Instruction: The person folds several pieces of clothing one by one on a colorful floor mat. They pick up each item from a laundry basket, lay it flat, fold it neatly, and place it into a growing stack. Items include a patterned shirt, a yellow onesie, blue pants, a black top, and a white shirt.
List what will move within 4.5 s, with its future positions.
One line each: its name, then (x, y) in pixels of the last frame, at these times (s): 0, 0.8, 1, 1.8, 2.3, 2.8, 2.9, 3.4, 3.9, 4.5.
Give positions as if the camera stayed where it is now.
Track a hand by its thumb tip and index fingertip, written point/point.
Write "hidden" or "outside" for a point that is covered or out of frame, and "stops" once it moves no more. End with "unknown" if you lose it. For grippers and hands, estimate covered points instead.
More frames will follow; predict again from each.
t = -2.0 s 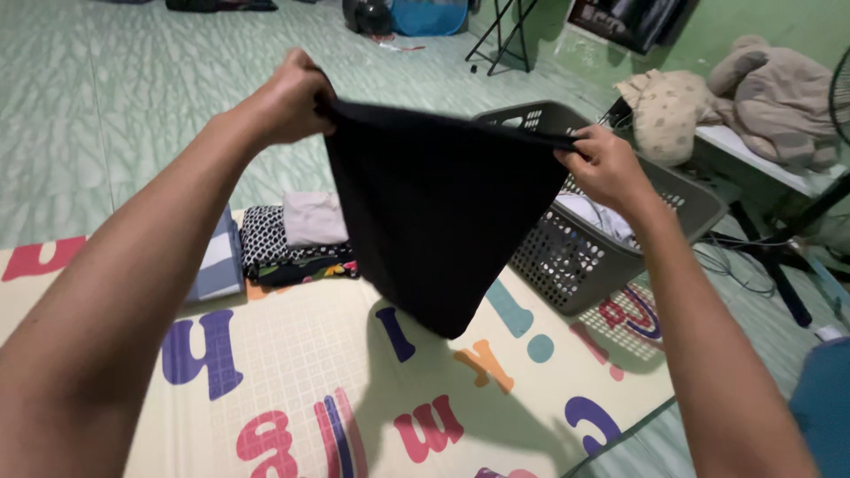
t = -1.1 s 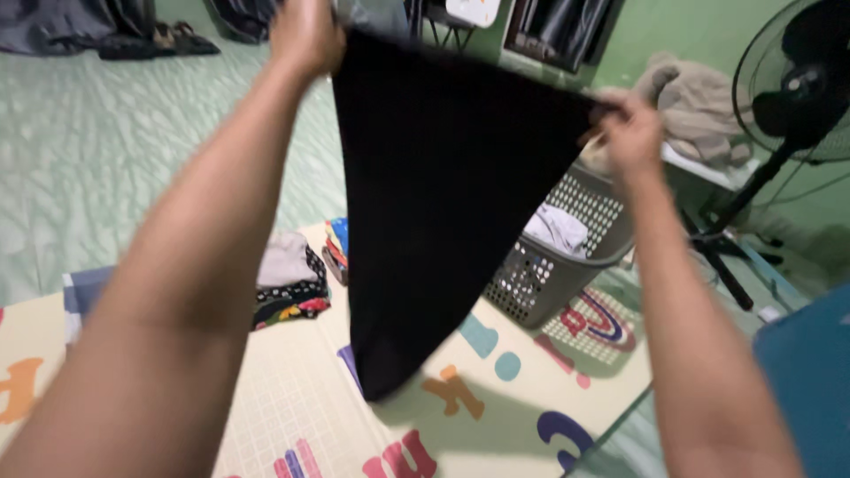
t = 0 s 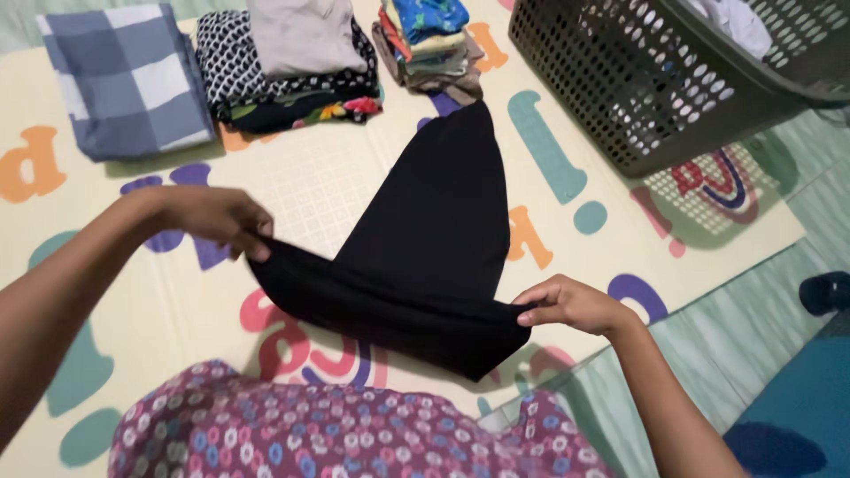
black garment: (418, 259) (456, 193) (464, 181) (463, 178) (445, 253) (437, 214) (438, 219) (435, 243) (477, 245) (473, 255)
left hand: (269, 253)/(256, 250) (408, 94)/(403, 85) (419, 156)/(411, 125) (361, 194)/(372, 193) (384, 122)/(390, 120) (360, 180)/(379, 174) (347, 233)/(368, 219) (379, 262)/(338, 244) (434, 258)/(426, 228) (428, 238)/(438, 207)
right hand: (523, 320)/(510, 315) (561, 169)/(559, 166) (528, 186)/(551, 165) (522, 250)/(503, 238) (564, 210)/(539, 203) (522, 211)/(501, 198) (509, 252)/(486, 233) (415, 290)/(436, 252) (482, 246)/(464, 234) (447, 261)/(475, 229)

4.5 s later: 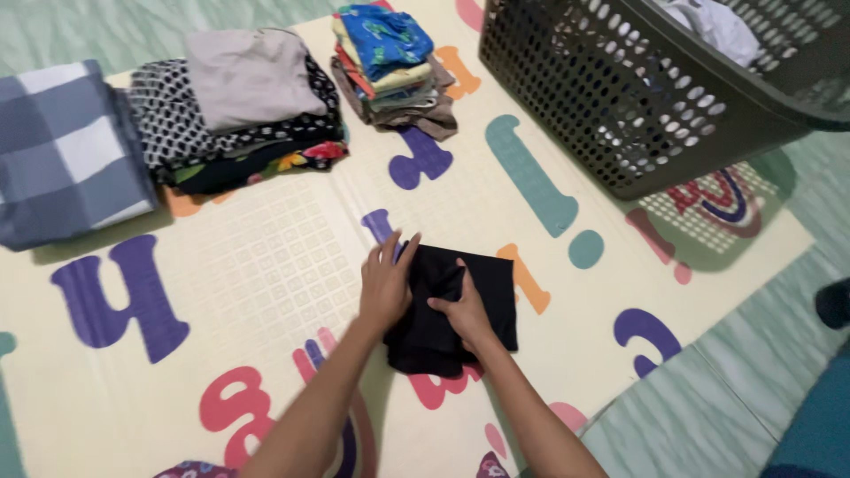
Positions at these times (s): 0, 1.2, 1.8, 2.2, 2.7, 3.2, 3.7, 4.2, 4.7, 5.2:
black garment: (452, 308) (488, 305) (455, 315) (170, 186) (50, 130) (23, 144) stops
white shirt: (713, 28) (713, 28) (713, 28) (713, 28) (713, 28) (713, 28) (713, 28) (678, 60) (698, 48) outside
left hand: (405, 277)/(412, 243) (520, 303)/(493, 287) (450, 291)/(445, 284) (179, 185)/(174, 168) (74, 166)/(28, 140) (136, 81)/(102, 37) outside (618, 83)/(639, 61) (702, 34)/(698, 37) outside
right hand: (428, 301)/(456, 260) (538, 282)/(505, 286) (480, 306)/(465, 296) (204, 199)/(203, 173) (124, 173)/(138, 150) (294, 113)/(297, 116) outside (617, 122)/(637, 97) (658, 123)/(682, 114) outside

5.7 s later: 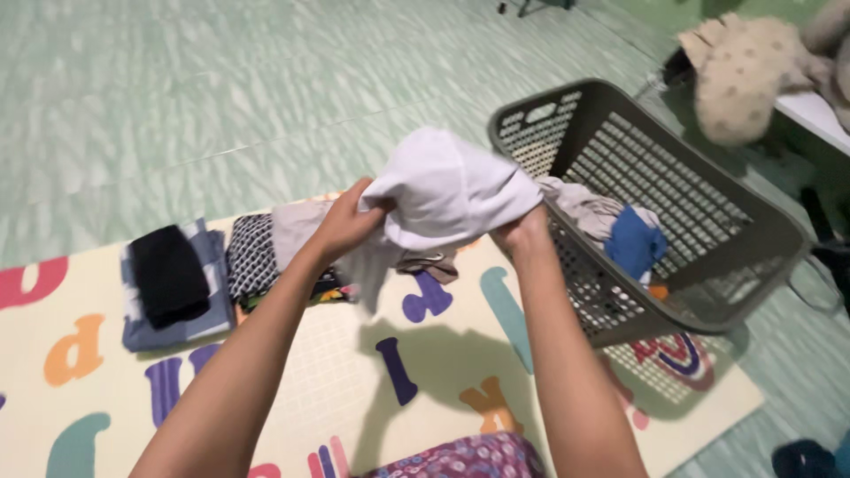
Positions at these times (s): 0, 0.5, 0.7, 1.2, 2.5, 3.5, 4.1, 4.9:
white shirt: (445, 199) (377, 349) (372, 355) (380, 350) (450, 370) (438, 375) (453, 433) (464, 417)
left hand: (386, 207)/(392, 191) (358, 342)/(344, 323) (358, 374)/(344, 341) (357, 299)/(357, 298) (365, 414)/(367, 392) (391, 410)/(388, 408) outside (470, 335)/(468, 330)
right hand: (511, 171)/(495, 165) (466, 339)/(477, 334) (421, 377)/(429, 347) (466, 328)/(461, 319) (439, 435)/(440, 421) (472, 427)/(474, 429) (474, 391)/(465, 387) (464, 344)/(457, 330)

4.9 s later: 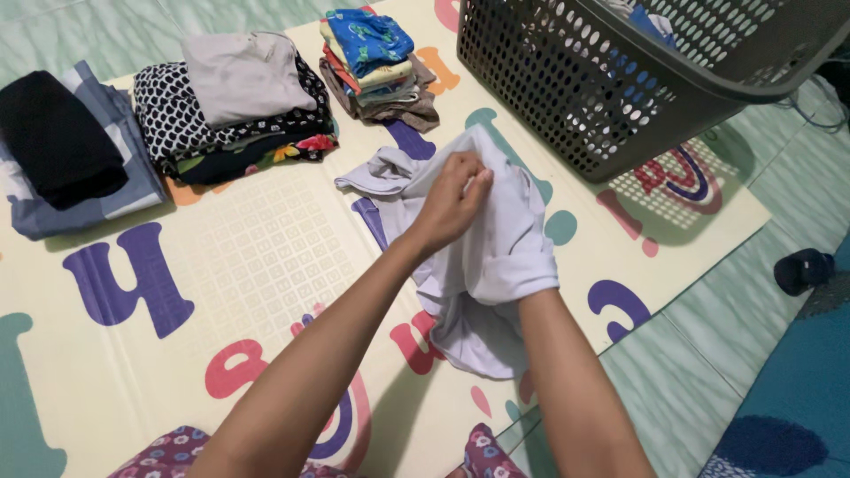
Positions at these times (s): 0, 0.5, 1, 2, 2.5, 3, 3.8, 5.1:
white shirt: (485, 246) (478, 239) (470, 249) (462, 202) (423, 208) (340, 281) (424, 192) (444, 166)
left hand: (478, 172)/(473, 170) (452, 145)/(446, 129) (494, 258)/(494, 256) (448, 180)/(478, 190) (264, 159)/(292, 151) (304, 227)/(307, 210) (216, 92)/(231, 95) (285, 94)/(290, 56)
right hand: (477, 165)/(466, 155) (466, 180)/(463, 150) (487, 188)/(475, 169) (474, 165)/(468, 145) (521, 155)/(505, 143) (530, 195)/(502, 185) (660, 170)/(653, 160) (605, 156)/(607, 140)

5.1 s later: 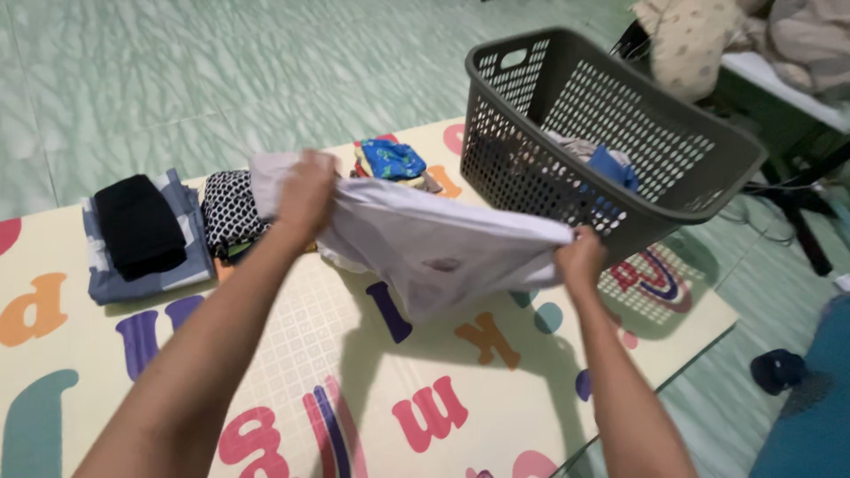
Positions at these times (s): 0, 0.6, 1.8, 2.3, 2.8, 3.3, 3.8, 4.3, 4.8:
white shirt: (438, 246) (430, 162) (422, 280) (403, 307) (398, 311) (391, 319) (396, 306) (403, 310) (402, 295)
left hand: (321, 186)/(328, 161) (240, 14)/(258, 5) (274, 180)/(279, 168) (285, 294)/(293, 281) (497, 402)/(491, 384) (499, 357)/(500, 352) (541, 388)/(537, 369) (574, 364)/(569, 365) (586, 342)/(579, 333)
right hand: (571, 245)/(572, 233) (666, 87)/(654, 81) (389, 372)/(377, 360) (347, 401)/(345, 377) (549, 389)/(559, 371) (573, 371)/(565, 365) (559, 383)/(561, 372) (605, 381)/(600, 373) (591, 344)/(589, 348)

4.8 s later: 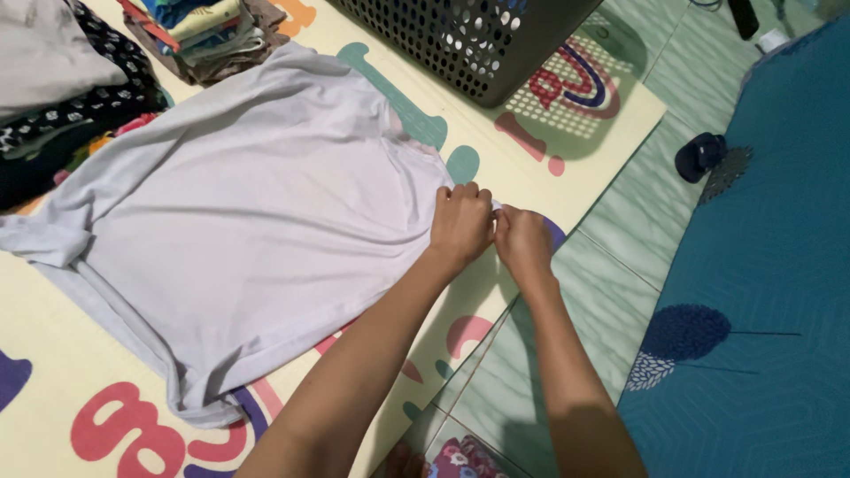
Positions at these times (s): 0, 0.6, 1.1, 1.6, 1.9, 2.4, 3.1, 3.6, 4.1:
white shirt: (246, 219) (267, 229) (263, 232) (246, 224) (226, 211) (230, 194) (259, 162) (298, 179) (259, 159)
left hand: (494, 216)/(486, 208) (451, 231)/(448, 223) (378, 334)/(371, 307) (116, 362)/(126, 344) (53, 296)/(13, 310) (146, 302)/(80, 286) outside outside outside
right hand: (501, 216)/(500, 220) (516, 235)/(511, 248) (504, 226)/(492, 234) (442, 119)/(437, 113) (395, 139)/(413, 120) (411, 181)/(428, 174) (469, 10)/(468, 15) outside outside

